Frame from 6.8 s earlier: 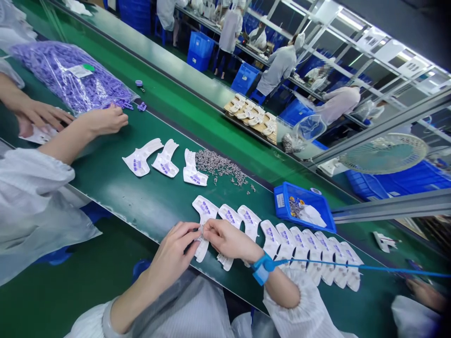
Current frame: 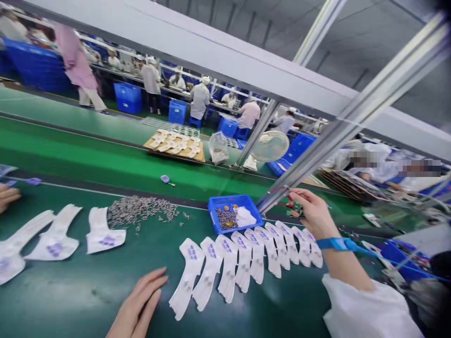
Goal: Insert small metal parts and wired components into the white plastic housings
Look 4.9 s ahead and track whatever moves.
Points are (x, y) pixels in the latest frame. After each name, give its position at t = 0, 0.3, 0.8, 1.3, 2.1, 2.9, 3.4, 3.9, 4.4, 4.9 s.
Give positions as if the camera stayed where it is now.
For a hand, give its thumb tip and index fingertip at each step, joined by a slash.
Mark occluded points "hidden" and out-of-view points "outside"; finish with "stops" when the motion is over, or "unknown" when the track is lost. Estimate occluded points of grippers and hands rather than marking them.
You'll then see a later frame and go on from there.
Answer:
bunch of wired circuit boards: (293, 204) (220, 218) (193, 216) stops
left hand: (156, 294)/(170, 276) (184, 227)/(192, 222) (171, 225)/(177, 225) (171, 224)/(175, 224) (236, 270)/(242, 272) (238, 267)/(245, 265) (240, 265)/(246, 266) (240, 265)/(248, 267) (194, 229)/(202, 234) (206, 231)/(205, 236)
right hand: (289, 190)/(291, 192) (212, 205)/(212, 204) (194, 209)/(192, 208) (217, 203)/(220, 209) (253, 243)/(253, 247) (249, 243)/(250, 251) (250, 244)/(250, 251) (250, 243)/(249, 250) (252, 246)/(253, 257) (223, 241)/(219, 244)

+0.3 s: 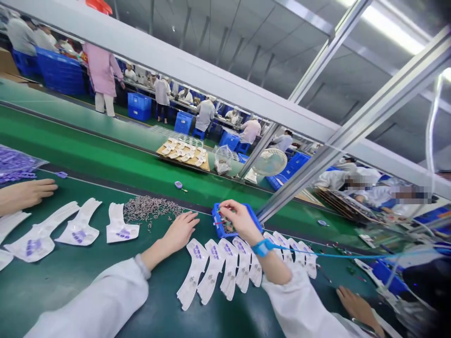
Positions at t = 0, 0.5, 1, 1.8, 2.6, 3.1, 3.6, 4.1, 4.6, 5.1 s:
bunch of wired circuit boards: (225, 222) (199, 220) stops
green circuit board with red wire: hidden hidden hidden hidden hidden hidden hidden hidden (213, 229) (238, 255)
left hand: (192, 228)/(199, 224) (180, 225)/(184, 227) (180, 224)/(183, 225) (238, 271)/(242, 274) (239, 269)/(246, 268) (241, 267)/(246, 269) (240, 267)/(248, 270) (200, 231)/(207, 237) (212, 233)/(210, 238) (227, 259)/(233, 262)
right hand: (221, 208)/(220, 208) (202, 213)/(200, 211) (221, 210)/(223, 216) (253, 248)/(253, 252) (249, 249)/(250, 256) (250, 250)/(250, 256) (250, 249)/(249, 255) (252, 250)/(253, 261) (228, 243)/(223, 245) (239, 257)/(240, 265)

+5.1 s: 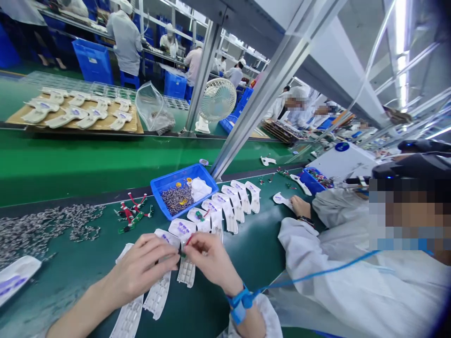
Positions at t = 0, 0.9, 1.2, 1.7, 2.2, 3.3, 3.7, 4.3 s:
green circuit board with red wire: (185, 246) (213, 207) stops
green circuit board with red wire: hidden hidden hidden hidden (127, 211) (163, 252) (189, 232) (183, 227)
left hand: (169, 261)/(178, 260) (137, 217)/(137, 212) (131, 219)/(130, 211) (122, 215)/(124, 210) (124, 216)/(126, 215) (157, 255)/(163, 266) (149, 215)/(152, 210) (146, 216)/(152, 216)
right hand: (187, 246)/(190, 254) (218, 207)/(217, 212) (218, 207)/(218, 211) (219, 207)/(219, 213) (220, 207)/(218, 211) (163, 261)/(153, 266) (196, 232)/(195, 239) (191, 226)/(190, 234)

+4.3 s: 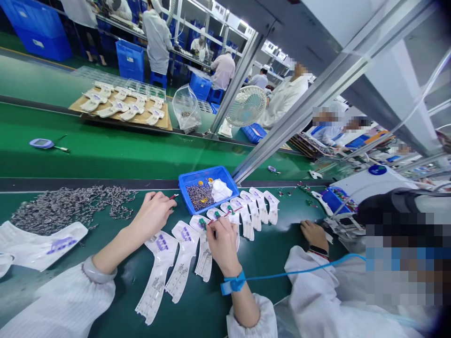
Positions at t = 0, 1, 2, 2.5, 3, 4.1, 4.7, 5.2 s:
left hand: (171, 207)/(175, 208) (172, 207)/(176, 210) (186, 229)/(195, 232) (182, 233)/(198, 232) (181, 235)/(198, 235) (186, 233)/(197, 234) (176, 207)/(179, 206) (157, 180)/(163, 188)
right hand: (211, 224)/(209, 232) (211, 224)/(209, 231) (210, 224)/(209, 230) (211, 225)/(209, 232) (211, 225)/(210, 232) (210, 226)/(209, 232) (216, 234)/(218, 244) (200, 244)/(198, 249)

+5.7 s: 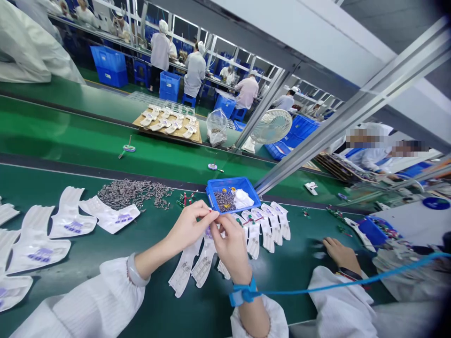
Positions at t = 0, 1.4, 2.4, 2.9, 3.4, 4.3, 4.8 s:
green circuit board with red wire: (214, 222) (210, 231) stops
left hand: (218, 212)/(214, 228) (201, 228)/(214, 219) (199, 225)/(211, 231) (204, 227)/(210, 232) (204, 227)/(209, 233) (207, 227)/(208, 236) (206, 227)/(206, 236)
right hand: (214, 220)/(209, 224) (217, 234)/(216, 243) stops

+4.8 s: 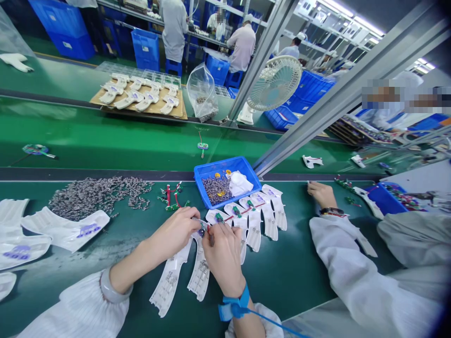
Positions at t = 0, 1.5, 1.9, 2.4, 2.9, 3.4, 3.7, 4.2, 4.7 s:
white plastic housing: (173, 269) (173, 269) (173, 269) (173, 269) (173, 269) (173, 269) (174, 261) (182, 264) (189, 266)
white plastic housing: (201, 261) (204, 245) (205, 244) (213, 241) (231, 233) (253, 220) (256, 224) stops
white plastic housing: (217, 220) (217, 220) (224, 228) (231, 226) (247, 222) (266, 210) (268, 217) stops
white plastic housing: (239, 223) (239, 223) (239, 223) (249, 226) (263, 219) (279, 208) (279, 211) stops
white plastic housing: (253, 219) (253, 219) (253, 219) (262, 218) (274, 213) (290, 204) stops
white plastic housing: (267, 212) (267, 212) (267, 212) (274, 210) (285, 206) (300, 201) stops
white plastic housing: (278, 206) (278, 206) (278, 206) (278, 206) (303, 205) (322, 202) (326, 222) stops
green circuit board with red wire: (237, 211) (237, 211) (237, 211) (244, 211) (258, 206) (275, 198) stops
green circuit board with red wire: (251, 205) (251, 205) (251, 205) (257, 204) (270, 200) (286, 194) stops
green circuit board with red wire: (219, 218) (219, 218) (222, 218) (228, 218) (244, 212) (264, 204) stops
green circuit board with red wire: (202, 231) (205, 231) (206, 232) (213, 229) (230, 221) (251, 211) stops
green circuit board with red wire: hidden hidden hidden hidden hidden hidden hidden (194, 218) (182, 247)
left hand: (196, 224)/(197, 235) (196, 226)/(204, 226) (190, 224)/(194, 222) (190, 224)/(192, 219) (191, 225)/(190, 218) (175, 217)/(176, 215) (166, 246)/(176, 232) (164, 253)/(170, 242) (175, 253)/(180, 242)
right hand: (212, 232)/(210, 239) (201, 258)/(203, 257) (202, 254)/(204, 256) (213, 249)/(216, 254) (232, 237)/(234, 242) (255, 221)/(257, 227) (222, 231)/(215, 227) (201, 223)/(194, 225) (191, 247)/(183, 249)

